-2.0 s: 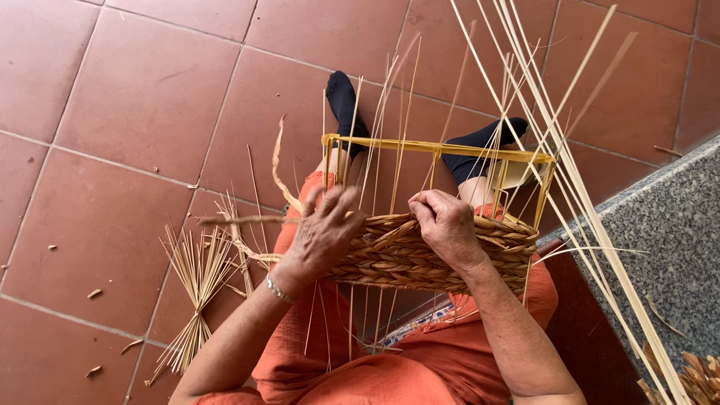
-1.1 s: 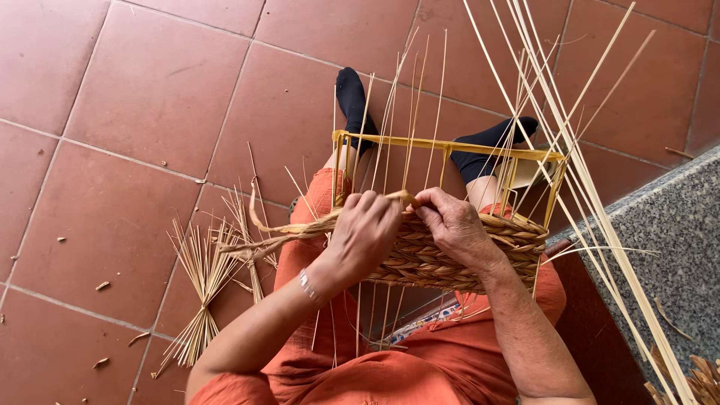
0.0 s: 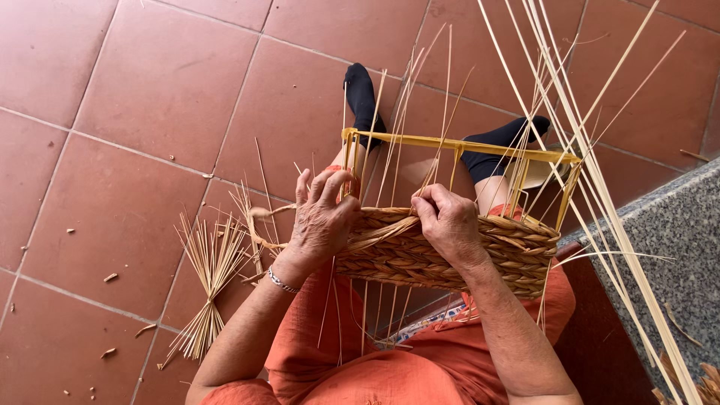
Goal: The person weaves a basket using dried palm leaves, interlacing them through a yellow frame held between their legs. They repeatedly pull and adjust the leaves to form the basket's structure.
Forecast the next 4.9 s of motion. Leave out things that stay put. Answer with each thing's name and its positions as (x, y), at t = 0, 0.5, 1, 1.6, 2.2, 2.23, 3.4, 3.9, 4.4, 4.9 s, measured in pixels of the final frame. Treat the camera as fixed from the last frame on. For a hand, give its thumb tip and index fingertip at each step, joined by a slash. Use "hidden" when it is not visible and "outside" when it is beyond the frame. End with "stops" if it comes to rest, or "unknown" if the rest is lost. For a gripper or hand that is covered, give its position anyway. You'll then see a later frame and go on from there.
woven basket on yellow frame: (428, 236) (435, 242) (433, 244) (431, 243) (442, 239) (443, 236) (440, 240) (443, 238) (444, 239) (449, 239)
left hand: (355, 212)/(351, 209) (349, 230)/(347, 225) (389, 205)/(384, 206) (364, 227)/(374, 202) (359, 217)/(361, 200) (358, 219)/(360, 200) (331, 196)/(334, 190) (368, 176)/(372, 184) (346, 210)/(337, 206) (354, 258)/(339, 232)
right hand: (413, 196)/(417, 197) (402, 205)/(397, 197) (408, 211)/(401, 208) (390, 213)/(387, 208) (408, 182)/(406, 186) (412, 182)/(410, 182) (389, 205)/(388, 197) (395, 204)/(387, 198) (385, 208)/(384, 205) (377, 197)/(369, 193)

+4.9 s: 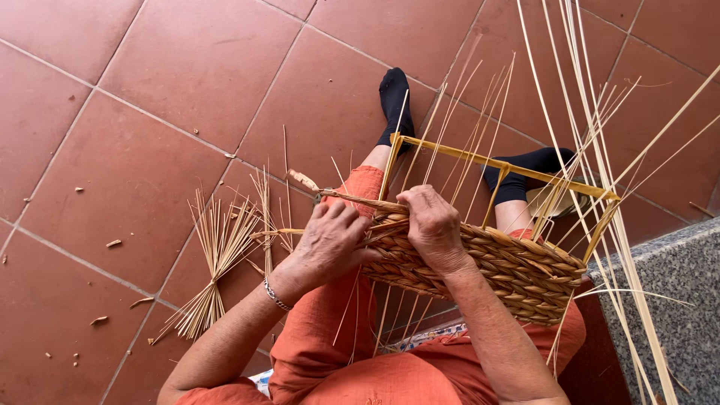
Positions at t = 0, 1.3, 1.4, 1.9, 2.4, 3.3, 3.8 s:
left hand: (373, 256)/(361, 227) (386, 213)/(382, 172) (379, 203)/(377, 172) (372, 236)/(362, 211) (384, 187)/(383, 172) (291, 141)/(316, 148) (399, 253)/(402, 228)
right hand: (407, 199)/(400, 194) (403, 210)/(399, 204) (401, 210)/(401, 203) (405, 194)/(419, 177) (403, 194)/(413, 174) (411, 202)/(408, 195) (414, 203)/(409, 205)

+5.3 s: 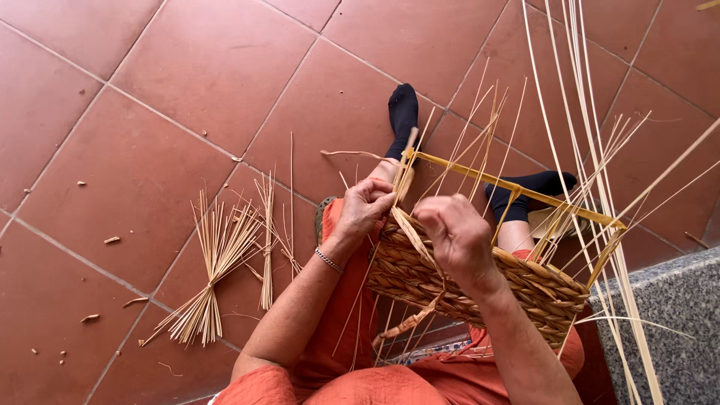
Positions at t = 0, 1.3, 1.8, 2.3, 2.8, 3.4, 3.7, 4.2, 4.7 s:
woven basket on yellow frame: (481, 268) (474, 255) (485, 264) (476, 265) (479, 266) (472, 259) (436, 246) (392, 215) (427, 234)
left hand: (396, 195)/(394, 188) (410, 185)/(409, 162) (408, 196)/(421, 196) (420, 231)/(411, 217) (411, 218)/(412, 215) (411, 206)/(417, 191) (384, 197)/(385, 189) (339, 169)/(333, 169) (372, 199)/(371, 190)
right hand: (421, 219)/(423, 217) (584, 277)/(579, 265) (431, 272)/(449, 244) (472, 209)/(476, 211) (424, 222)/(442, 222) (475, 260)/(487, 269) (499, 308)/(504, 313) outside (640, 358)/(645, 359)

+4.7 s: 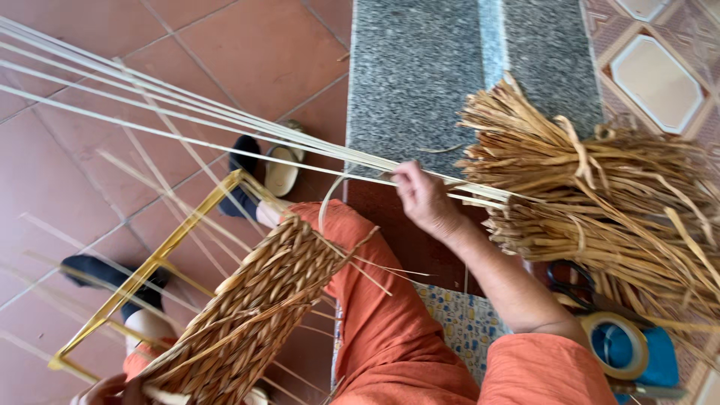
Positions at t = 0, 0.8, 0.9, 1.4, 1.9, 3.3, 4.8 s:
woven basket on yellow frame: (231, 309) (249, 306) (249, 307) (256, 305) stops
dried palm leaf strand: (478, 191) (287, 272) (289, 273) (270, 286) (277, 274) (271, 259) (289, 249)
left hand: (146, 379)/(134, 378) (187, 390)/(178, 380) (188, 388)/(178, 379) (158, 349)/(152, 345) (187, 321)/(191, 317) (190, 322)/(170, 304) (199, 315)/(165, 301)
right hand: (399, 178)/(400, 174) (181, 359)/(188, 350) (179, 353)/(186, 345) (159, 318)/(149, 313) (208, 341)/(197, 334) (230, 338)/(228, 310) (237, 303)/(243, 292)

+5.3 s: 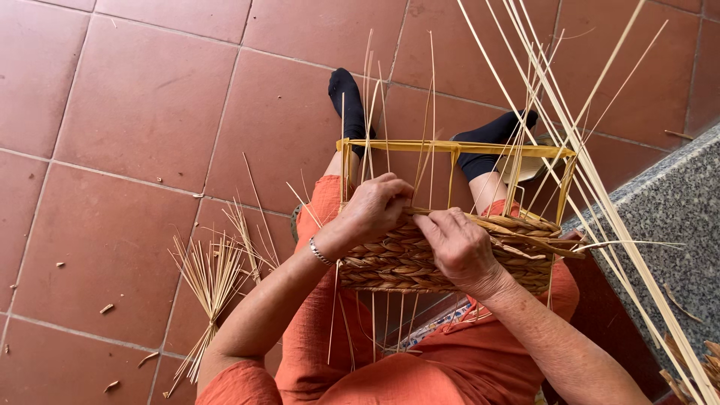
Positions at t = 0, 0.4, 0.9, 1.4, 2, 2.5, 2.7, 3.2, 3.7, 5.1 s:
woven basket on yellow frame: (446, 239) (443, 238) (445, 243) (443, 242) (398, 219) (388, 227) (412, 231) (448, 243) (443, 237) (453, 239)
dried palm leaf strand: (512, 234) (510, 234) (498, 236) (504, 247) (446, 241) (435, 235) (456, 236) hidden hidden hidden
long dried palm leaf strand: hidden hidden hidden hidden hidden outside outside (550, 231) (542, 227) (547, 217)
left hand: (401, 199)/(409, 194) (415, 226)/(408, 212) (402, 218)/(404, 208) (405, 198)/(401, 189) (357, 189)/(355, 178) (345, 193)/(345, 179) (382, 196)/(380, 182) (407, 209)/(404, 204) (397, 242)/(401, 227) (429, 215)/(437, 202)
right hand: (427, 224)/(421, 214) (420, 207)/(425, 205) (421, 210)/(423, 208) (449, 228)/(464, 228) (578, 300)/(587, 319) outside outside (509, 220)/(517, 211) (433, 214)/(444, 215) (458, 213)/(463, 206)

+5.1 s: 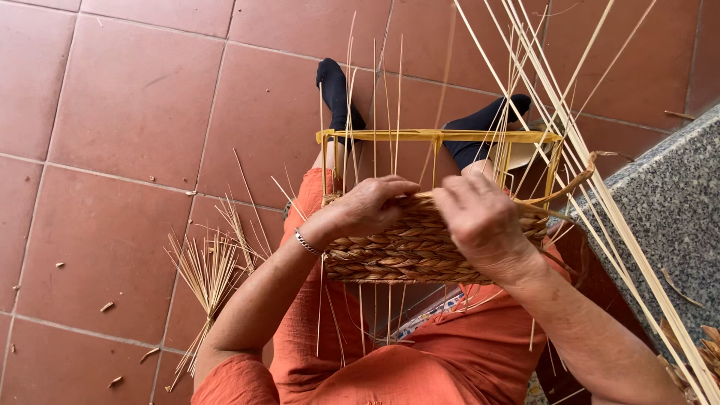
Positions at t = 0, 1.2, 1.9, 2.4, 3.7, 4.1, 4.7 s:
woven basket on yellow frame: (432, 227) (431, 229) (425, 227) (428, 219) (433, 217) (421, 218) (417, 219)
long dried palm leaf strand: (523, 202) (510, 223) (569, 249) (545, 114) (404, 144) (439, 166) (432, 178)
left hand: (408, 205)/(416, 192) (413, 187)/(410, 175) (413, 194)/(423, 188) (420, 181)/(415, 170) (426, 188)/(428, 172) (318, 184)/(313, 175) (315, 180)/(322, 191)
right hand: (435, 201)/(439, 194) (467, 229)/(486, 220) (489, 253)/(496, 237) (468, 184)/(473, 180) (469, 188)/(462, 187) (503, 208)/(488, 216) (501, 227)/(487, 221)

